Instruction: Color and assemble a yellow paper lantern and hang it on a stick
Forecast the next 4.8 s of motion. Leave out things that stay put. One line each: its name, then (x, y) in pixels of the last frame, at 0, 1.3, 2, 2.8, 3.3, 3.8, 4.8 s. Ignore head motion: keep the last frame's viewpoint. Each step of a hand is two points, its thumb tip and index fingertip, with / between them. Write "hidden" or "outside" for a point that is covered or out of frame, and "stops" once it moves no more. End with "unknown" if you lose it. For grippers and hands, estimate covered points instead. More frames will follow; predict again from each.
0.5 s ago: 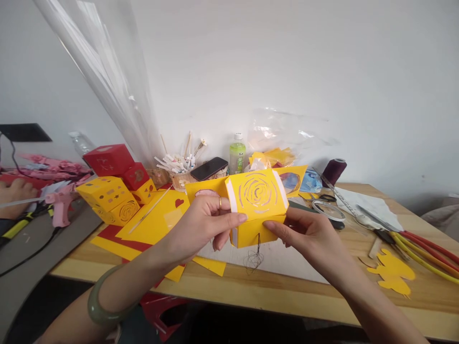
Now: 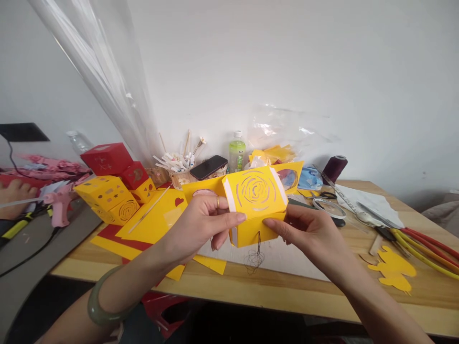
yellow paper lantern with cut-out patterns: (255, 203) (257, 208) (261, 209) (242, 217) (253, 217) (252, 222) (257, 216)
left hand: (247, 215)/(231, 236) (247, 230)/(254, 218) (245, 225)/(236, 231) (250, 224)/(253, 208) (247, 236)/(248, 228) (234, 229)/(229, 235) (252, 243)/(252, 190)
right hand: (264, 218)/(273, 231) (270, 224)/(265, 220) (265, 230)/(261, 218) (254, 244)/(257, 239) (256, 236)/(256, 237) (262, 238)/(267, 237) (290, 219)/(276, 205)

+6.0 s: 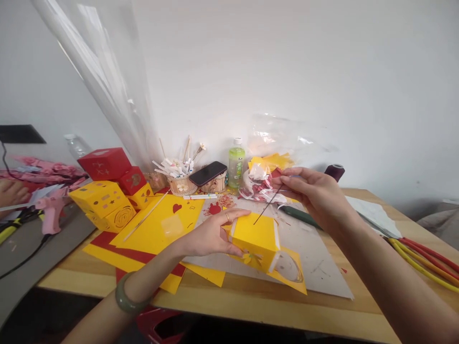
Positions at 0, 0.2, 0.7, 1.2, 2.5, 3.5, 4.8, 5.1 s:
yellow paper lantern with cut-out patterns: (257, 241) (255, 246) (247, 238) (243, 237) (254, 213) (251, 226) stops
left hand: (245, 257)/(252, 213) (240, 252)/(254, 217) (220, 216)/(229, 202) (247, 255)/(256, 222) (253, 236)/(244, 201) (224, 199)/(230, 192) (246, 245)/(255, 225) (246, 245)/(254, 233)
right hand: (279, 176)/(281, 176) (272, 173)/(268, 170) (293, 236)/(284, 228) (261, 238)/(250, 233) (270, 249)/(278, 213) (271, 242)/(268, 234) unknown

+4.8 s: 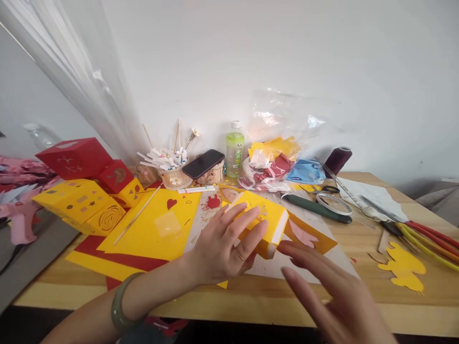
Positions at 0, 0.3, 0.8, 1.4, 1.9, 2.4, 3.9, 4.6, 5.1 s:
yellow paper lantern with cut-out patterns: (264, 224) (261, 224) (268, 227) (273, 243) (274, 239) (273, 241) (270, 244) (265, 250) (264, 261)
left hand: (255, 247)/(265, 226) (255, 248)/(265, 235) (271, 262)/(281, 249) (275, 242)/(281, 245) (273, 242)/(274, 243) (267, 243)/(268, 244) (268, 247)/(278, 255) (270, 247)/(280, 254) (277, 254)/(283, 253)

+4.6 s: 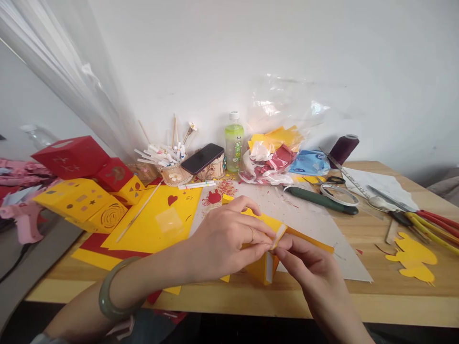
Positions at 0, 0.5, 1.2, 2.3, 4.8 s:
yellow paper lantern with cut-out patterns: (265, 245) (264, 256) (267, 254) (264, 258) (257, 215)
left hand: (270, 242)/(280, 248) (277, 248)/(284, 247) (281, 249)/(287, 247) (275, 248)/(284, 247) (268, 107)/(267, 107)
right hand: (273, 243)/(276, 264) (277, 243)/(277, 260) (279, 244)/(274, 258) (272, 243)/(274, 260) (275, 209)/(283, 224)

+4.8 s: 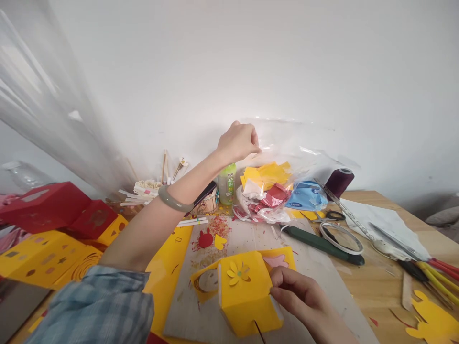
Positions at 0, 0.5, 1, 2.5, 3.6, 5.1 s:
yellow paper lantern with cut-out patterns: (246, 287) (243, 283) (243, 281) (247, 216) (242, 225) (242, 222)
right hand: (267, 281)/(277, 300) (261, 272)/(272, 291) (261, 270)/(270, 288) (256, 218)/(251, 219) (254, 219)/(246, 216) (254, 218)/(247, 217)

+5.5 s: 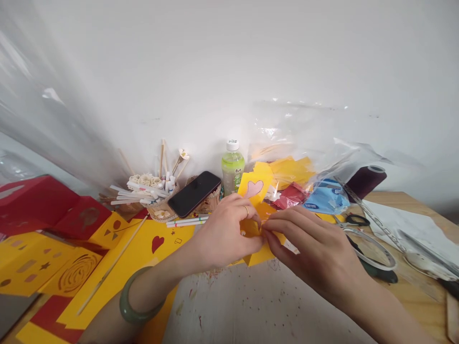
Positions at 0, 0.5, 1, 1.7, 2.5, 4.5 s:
yellow paper lantern with cut-out patterns: (258, 225) (262, 225) (257, 237) (249, 245) (264, 243) (260, 231)
left hand: (260, 234)/(256, 234) (253, 235)/(246, 233) (253, 242)/(246, 234) (232, 238)/(233, 228) (263, 245)/(255, 237) (246, 236)/(241, 238)
right hand: (271, 234)/(265, 232) (330, 185)/(329, 186) (321, 123)/(321, 122) (277, 251)/(273, 241) (273, 225)/(267, 227) (362, 97)/(351, 100)

